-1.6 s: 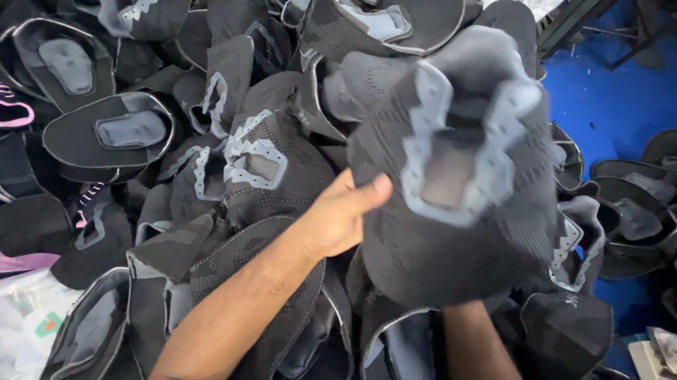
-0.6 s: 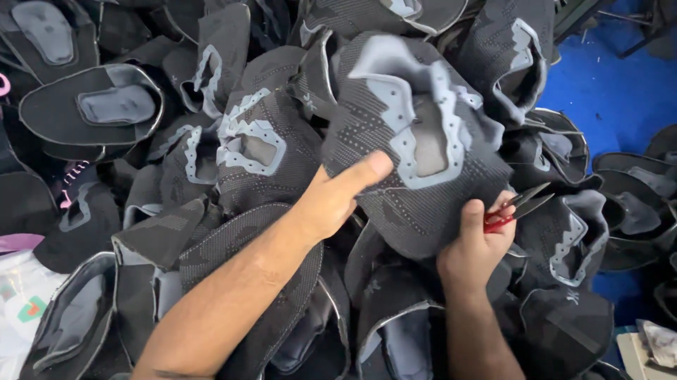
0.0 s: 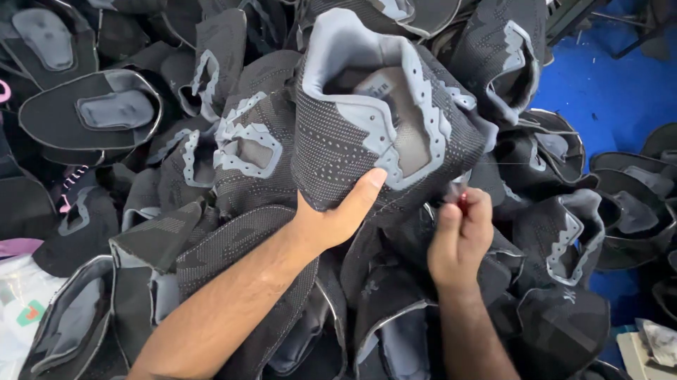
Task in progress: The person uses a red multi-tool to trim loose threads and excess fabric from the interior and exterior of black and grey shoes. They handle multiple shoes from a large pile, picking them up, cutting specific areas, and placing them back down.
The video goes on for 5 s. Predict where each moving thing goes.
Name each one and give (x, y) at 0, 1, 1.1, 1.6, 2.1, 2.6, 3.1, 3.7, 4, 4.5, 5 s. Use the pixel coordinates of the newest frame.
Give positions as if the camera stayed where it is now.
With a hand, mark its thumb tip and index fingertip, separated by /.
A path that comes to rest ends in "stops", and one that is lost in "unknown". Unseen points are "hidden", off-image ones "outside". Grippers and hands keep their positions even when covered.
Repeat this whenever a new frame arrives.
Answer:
black and grey shoe upper: (383, 125) (406, 140) (407, 144) (411, 132) (413, 132) (443, 168) (416, 141) (457, 177) (405, 143) (434, 167) (421, 153)
red thread snips: (459, 195) (527, 232) (522, 228) (518, 228) (535, 253) (523, 259) (477, 265) (515, 253) (493, 241) (460, 223) (451, 217)
left hand: (375, 171)/(366, 125) (386, 186)/(392, 159) (384, 182)/(392, 157) (362, 178)/(384, 150) (359, 170)/(384, 149) (406, 218)/(426, 182) (386, 188)/(406, 171) (425, 229)/(439, 210) (372, 167)/(400, 161) (401, 201)/(424, 195) (380, 179)/(407, 176)
right hand: (465, 212)/(452, 204) (511, 226)/(501, 211) (501, 216)/(503, 202) (485, 209)/(487, 207) (487, 216)/(517, 208) (479, 226)/(500, 216) (454, 247)/(483, 218) (478, 236)/(477, 240) (487, 242)/(469, 223) (450, 226)/(453, 225) (433, 219)/(445, 216)

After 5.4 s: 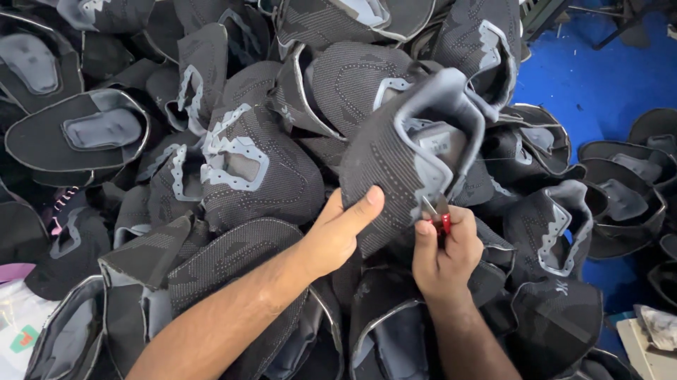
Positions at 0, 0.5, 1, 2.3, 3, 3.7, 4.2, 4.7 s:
black and grey shoe upper: (410, 158) (402, 153) (401, 149) (416, 167) (410, 159) (403, 161) (403, 159) (395, 152)
left hand: (376, 192)/(403, 187) (362, 177)/(396, 172) (364, 175)/(399, 172) (389, 204)/(421, 200) (366, 186)/(406, 179) (369, 189)/(408, 185) (369, 188)/(409, 186) (359, 179)/(399, 171)
right hand: (422, 218)/(432, 215) (427, 219)/(429, 220) (423, 210)/(432, 208) (427, 217)/(428, 210) (451, 227)/(422, 233) (422, 211)/(429, 207) (418, 211)/(427, 207) (432, 216)/(432, 210)

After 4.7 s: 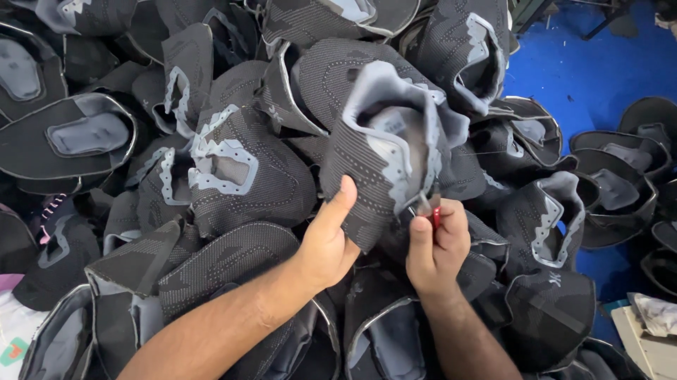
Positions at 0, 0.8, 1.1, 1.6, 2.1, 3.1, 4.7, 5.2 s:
black and grey shoe upper: (383, 153) (384, 154) (391, 159) (389, 153) (386, 147) (410, 161) (376, 158) (384, 154)
red thread snips: (431, 210) (436, 206) (429, 209) (459, 213) (486, 212) (459, 242) hidden hidden
left hand: (348, 181)/(388, 172) (352, 183)/(393, 175) (359, 190)/(400, 186) (358, 186)/(396, 176) (332, 173)/(367, 158) (406, 254)/(413, 217) (338, 159)/(337, 109) (349, 158)/(341, 113)
right hand: (423, 216)/(423, 210) (429, 215)/(427, 213) (410, 212)/(417, 210) (447, 223)/(442, 216) (473, 232)/(473, 215) (413, 249)/(435, 223) unknown

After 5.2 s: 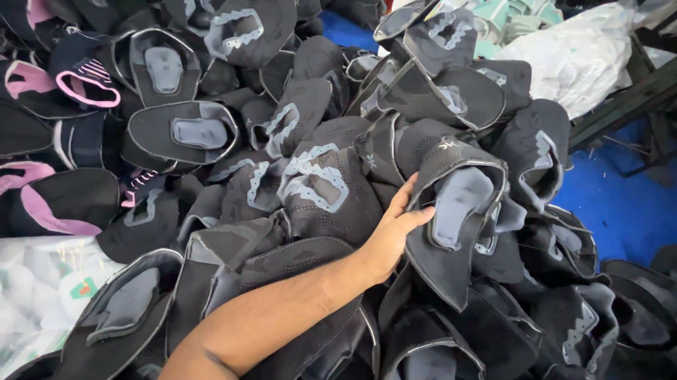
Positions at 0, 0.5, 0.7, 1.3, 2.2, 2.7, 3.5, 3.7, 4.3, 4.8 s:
black and grey shoe upper: (455, 216) (452, 217) (446, 206) (420, 168) (417, 178) (413, 180) (428, 174) (432, 178) (445, 187) (455, 201)
red thread snips: hidden hidden (592, 327) (532, 274) (440, 248) (453, 249) (443, 249) (434, 252) (564, 292) (586, 297)
left hand: (428, 211)/(423, 176) (426, 210)/(425, 173) (413, 204)/(416, 171) (397, 197)/(390, 167) (395, 199)/(382, 172) (384, 196)/(379, 171) (394, 206)/(374, 166) (395, 209)/(378, 170) (403, 217)/(387, 173) (407, 227)/(406, 191)

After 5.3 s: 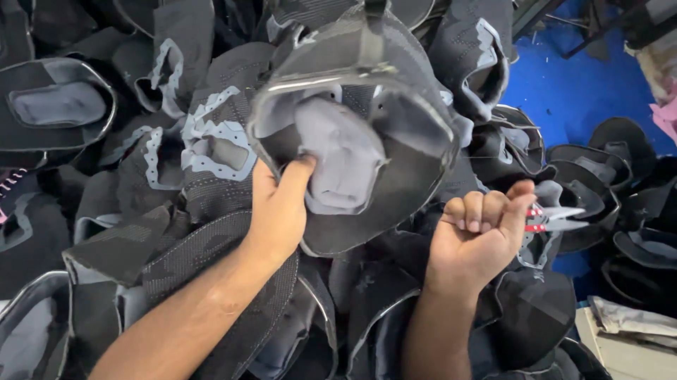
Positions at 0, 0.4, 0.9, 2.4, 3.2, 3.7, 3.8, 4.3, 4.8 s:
black and grey shoe upper: (358, 132) (387, 180) (361, 160) (357, 125) (361, 139) (395, 163) (391, 160) (387, 189) (369, 205)
red thread snips: (545, 220) (505, 251) (495, 225) (460, 210) (404, 194) (481, 193) (471, 194) (489, 241) (423, 246)
left hand: (310, 158)/(319, 134) (332, 180)/(349, 168) (313, 168)/(325, 154) (312, 154)/(309, 124) (327, 155)/(313, 118) (333, 175)/(346, 132) (330, 178)/(344, 130) (278, 156)/(348, 150) (326, 162)/(359, 173)
right hand: (537, 202)/(523, 189) (484, 255)/(506, 198) (543, 245)/(480, 212) (480, 224)/(449, 218) (391, 198)/(408, 201) (446, 189)/(445, 183) (444, 189)/(437, 176) (432, 231)/(444, 244) (393, 251)/(394, 246)

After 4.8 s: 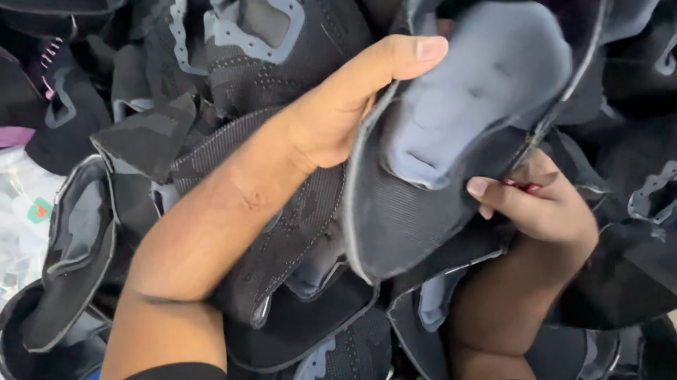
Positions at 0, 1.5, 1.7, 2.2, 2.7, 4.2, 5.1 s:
black and grey shoe upper: (465, 121) (449, 84) (442, 76) (463, 75) (420, 79) (439, 73) (450, 84)
red thread snips: (526, 187) (525, 114) (518, 111) (521, 117) (506, 116) (506, 120) (505, 127)
left hand: (424, 41)/(467, 68) (417, 52)/(425, 17) (414, 40)/(416, 6) (431, 51)/(433, 12) (390, 64)/(410, 7) (416, 55)/(415, 6) (430, 78)/(434, 14)
right hand: (480, 187)/(482, 181) (519, 126)/(515, 139) (502, 123)/(506, 144) (497, 123)/(514, 142) (484, 137)/(508, 143) (484, 125)/(507, 135) (482, 128)/(507, 149)

